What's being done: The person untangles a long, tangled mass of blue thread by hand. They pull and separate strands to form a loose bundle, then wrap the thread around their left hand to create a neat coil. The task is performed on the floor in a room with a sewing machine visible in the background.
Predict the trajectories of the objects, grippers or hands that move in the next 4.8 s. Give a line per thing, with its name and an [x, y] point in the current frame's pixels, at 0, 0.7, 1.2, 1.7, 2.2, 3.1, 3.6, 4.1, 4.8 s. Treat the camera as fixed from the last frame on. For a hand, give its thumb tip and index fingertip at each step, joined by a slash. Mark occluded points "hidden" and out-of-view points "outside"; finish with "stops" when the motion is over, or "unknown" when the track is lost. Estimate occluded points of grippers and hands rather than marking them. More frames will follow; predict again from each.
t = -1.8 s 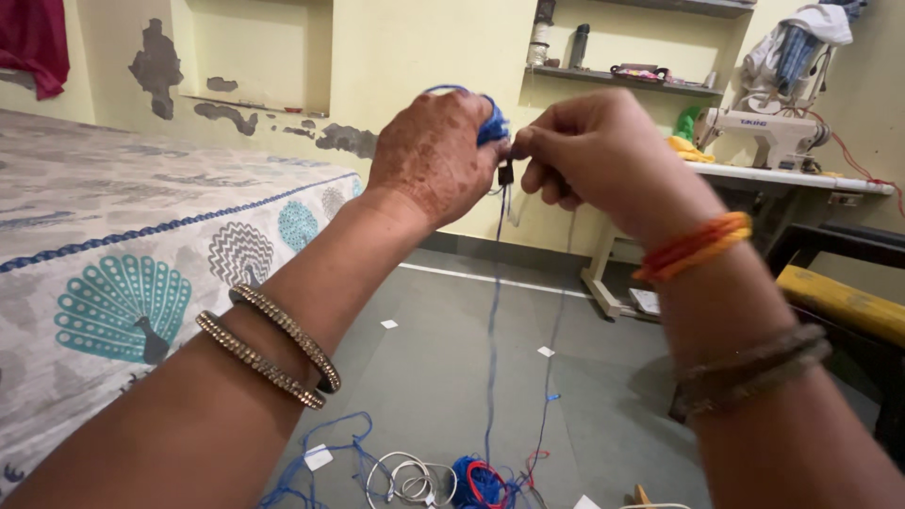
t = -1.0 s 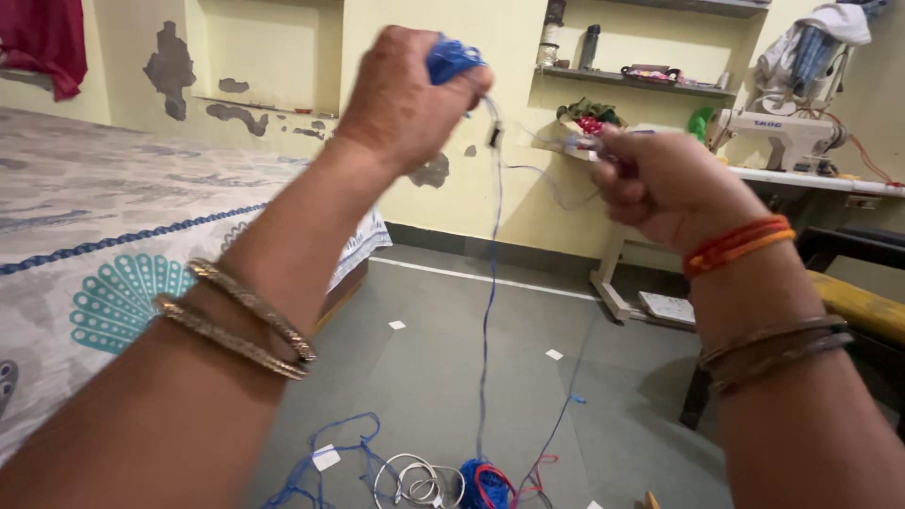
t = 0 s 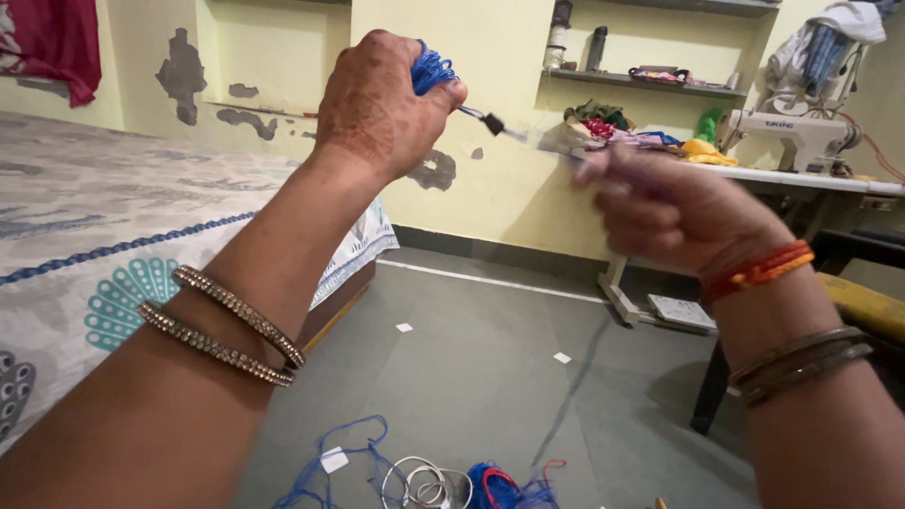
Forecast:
long tangled blue thread: [433, 71] [286, 14] [304, 21] [469, 133] [445, 154] [463, 213] [469, 112] [442, 128] [508, 187]
left hand: [467, 85]/[431, 97] [327, 1]/outside [343, 19]/[302, 43] [498, 154]/[467, 158] [453, 76]/[466, 114] [479, 157]/[494, 214] [443, 9]/[495, 53] [454, 134]/[456, 164] [537, 119]/[559, 185]
right hand: [609, 160]/[581, 189] [642, 220]/[660, 253] [693, 146]/[696, 155] [533, 256]/[511, 219] [501, 242]/[477, 242] [500, 150]/[489, 183] [510, 147]/[503, 171] [453, 202]/[463, 232] [550, 159]/[540, 170]

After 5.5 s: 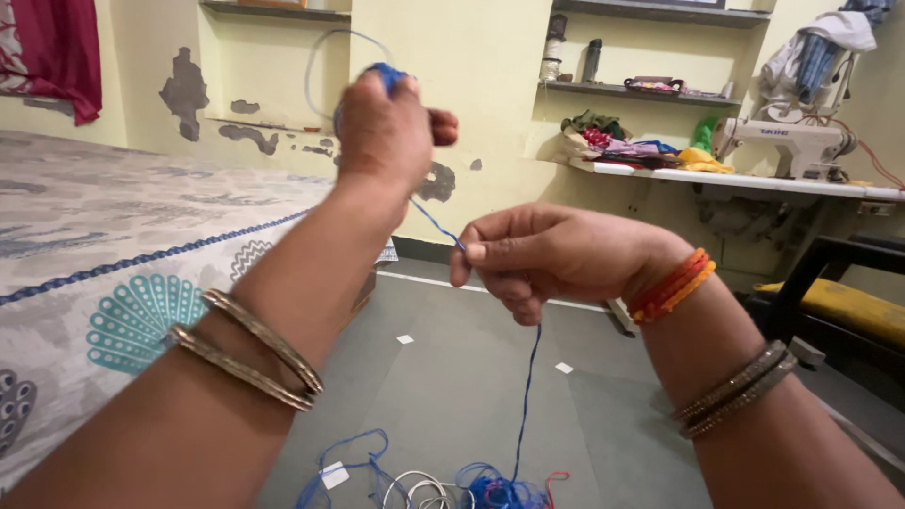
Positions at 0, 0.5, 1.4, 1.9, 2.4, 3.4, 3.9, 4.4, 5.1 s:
long tangled blue thread: [385, 78] [484, 228] [375, 72] [489, 208] [444, 129] [447, 103] [416, 93] [388, 98] [396, 128]
left hand: [405, 75]/[424, 89] [538, 173]/[520, 232] [400, 68]/[413, 79] [508, 144]/[503, 207] [414, 58]/[425, 69] [416, 9]/[444, 37] [381, 10]/[404, 29] [344, 31]/[367, 44] [366, 56]/[386, 72]
right hand: [476, 251]/[461, 277] [539, 172]/[541, 194] [482, 244]/[450, 262] [545, 181]/[526, 213] [524, 249]/[510, 261] [606, 165]/[594, 169] [582, 175]/[559, 203] [572, 174]/[562, 174] [600, 119]/[590, 139]

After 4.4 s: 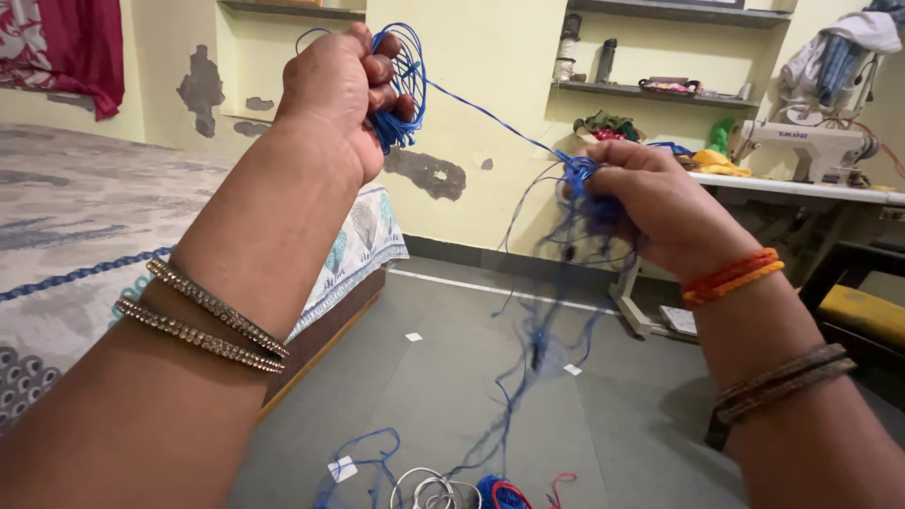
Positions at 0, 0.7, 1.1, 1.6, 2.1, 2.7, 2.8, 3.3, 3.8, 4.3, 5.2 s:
long tangled blue thread: [400, 96] [408, 125] [498, 170] [450, 100] [366, 130] [441, 173] [439, 163] [427, 113] [472, 110] [292, 30] outside
left hand: [359, 31]/[381, 43] [380, 54]/[399, 71] [494, 96]/[512, 121] [407, 32]/[434, 27] [405, 173]/[395, 141] [455, 186]/[432, 195] [454, 171]/[428, 177] [460, 136]/[428, 145] [505, 134]/[476, 143] [330, 41]/[305, 60] outside/[257, 16]
right hand: [582, 173]/[571, 173] [611, 118]/[600, 138] [512, 223]/[484, 216] [476, 223]/[468, 242] [445, 232]/[451, 246] [503, 223]/[478, 227] [483, 221]/[466, 223] [496, 162]/[478, 168] [539, 166]/[534, 169] [576, 186]/[578, 198] [473, 243]/[470, 257]

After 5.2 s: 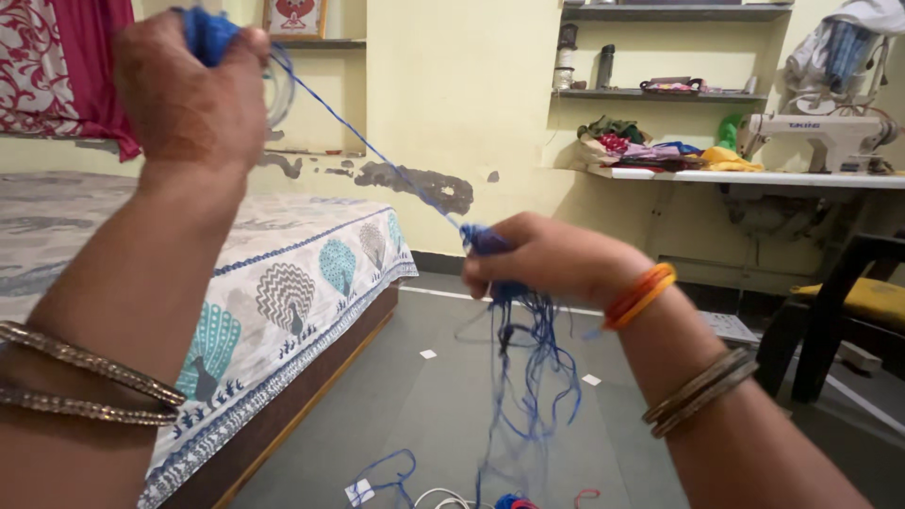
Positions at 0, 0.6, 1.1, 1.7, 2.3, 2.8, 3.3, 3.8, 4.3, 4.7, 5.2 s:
long tangled blue thread: [212, 38] [320, 151] [439, 181] [515, 212] [485, 206] [464, 204] [477, 161] [523, 186] [556, 198] [540, 180] [536, 155]
left hand: [259, 23]/[238, 57] [288, 105]/[290, 94] [457, 183]/[456, 203] [528, 159]/[530, 188] [522, 178]/[509, 202] [441, 160]/[450, 148] [527, 186]/[513, 173] [552, 216]/[518, 218] [574, 234]/[543, 219] [563, 214]/[528, 197] [571, 182]/[521, 175]
right hand: [466, 266]/[465, 279] [490, 219]/[474, 233] [477, 188]/[470, 206] [604, 188]/[594, 198] [522, 222]/[507, 228] [561, 244]/[555, 251] [558, 237]/[538, 232] [677, 205]/[663, 205] [571, 278]/[542, 264] [590, 218]/[568, 228] [604, 179]/[588, 190]

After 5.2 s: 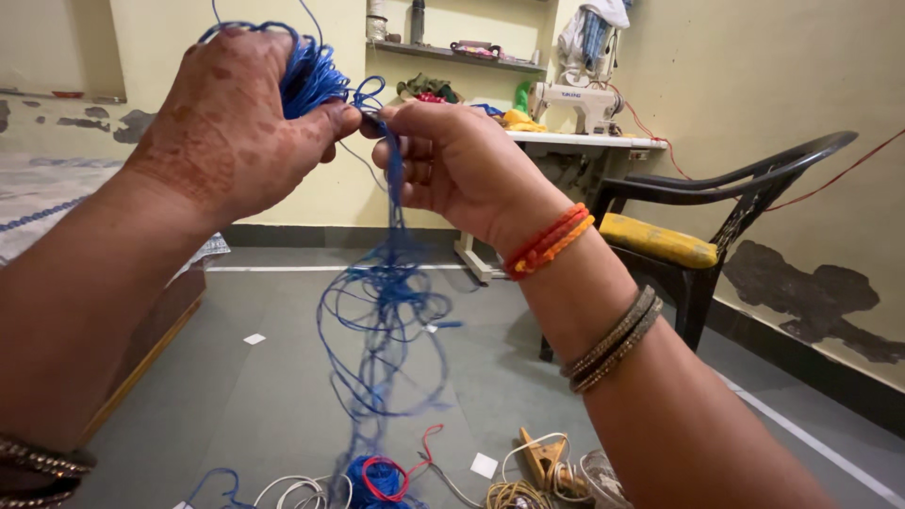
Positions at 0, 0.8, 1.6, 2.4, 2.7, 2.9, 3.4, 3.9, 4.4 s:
long tangled blue thread: [311, 79] [285, 44] [263, 117] [232, 214] [319, 151] [323, 168] [168, 40] [342, 269] [324, 159]
left hand: [357, 114]/[298, 105] [317, 91]/[277, 36] [296, 136]/[275, 163] [247, 10]/[261, 41] [341, 123]/[328, 180] [343, 93]/[327, 149] outside [232, 53]/[224, 45] [346, 189]/[303, 205]
right hand: [392, 112]/[377, 125] [474, 138]/[466, 137] [462, 85]/[446, 108] [269, 259]/[266, 298] [374, 121]/[370, 139] [394, 111]/[386, 130] [368, 250]/[357, 265] [339, 233]/[318, 235] [408, 158]/[401, 140]

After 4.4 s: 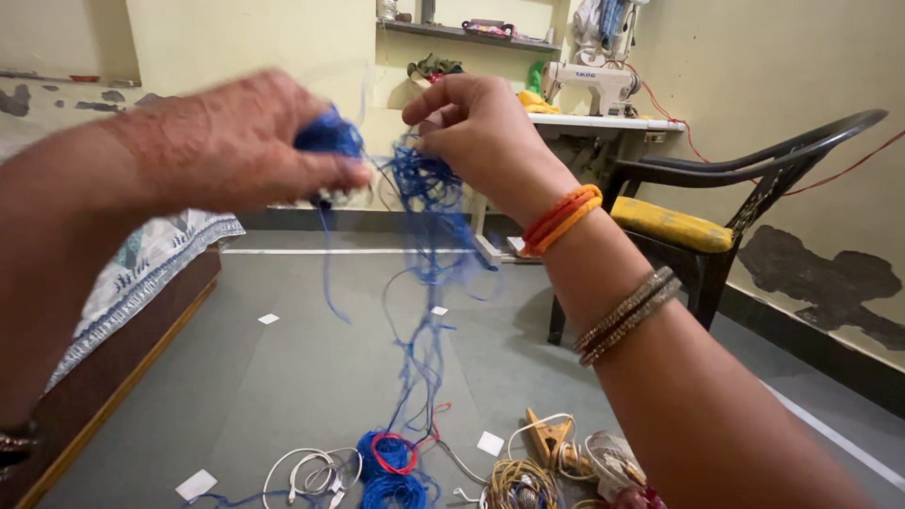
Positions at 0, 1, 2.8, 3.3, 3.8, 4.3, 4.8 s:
long tangled blue thread: [331, 141] [368, 230] [442, 183] [408, 183] [322, 184] [408, 290] [301, 191]
left hand: [352, 172]/[310, 188] [383, 187]/[380, 204] [455, 185]/[444, 183] [432, 136]/[412, 129] [300, 119]/[309, 120] [451, 234]/[429, 283] [286, 136]/[292, 145]
right hand: [415, 141]/[408, 123] [427, 282]/[420, 297] [549, 244]/[544, 255] [429, 272]/[412, 275] [421, 304]/[416, 312] [443, 252]/[446, 264] [440, 364]/[445, 388]

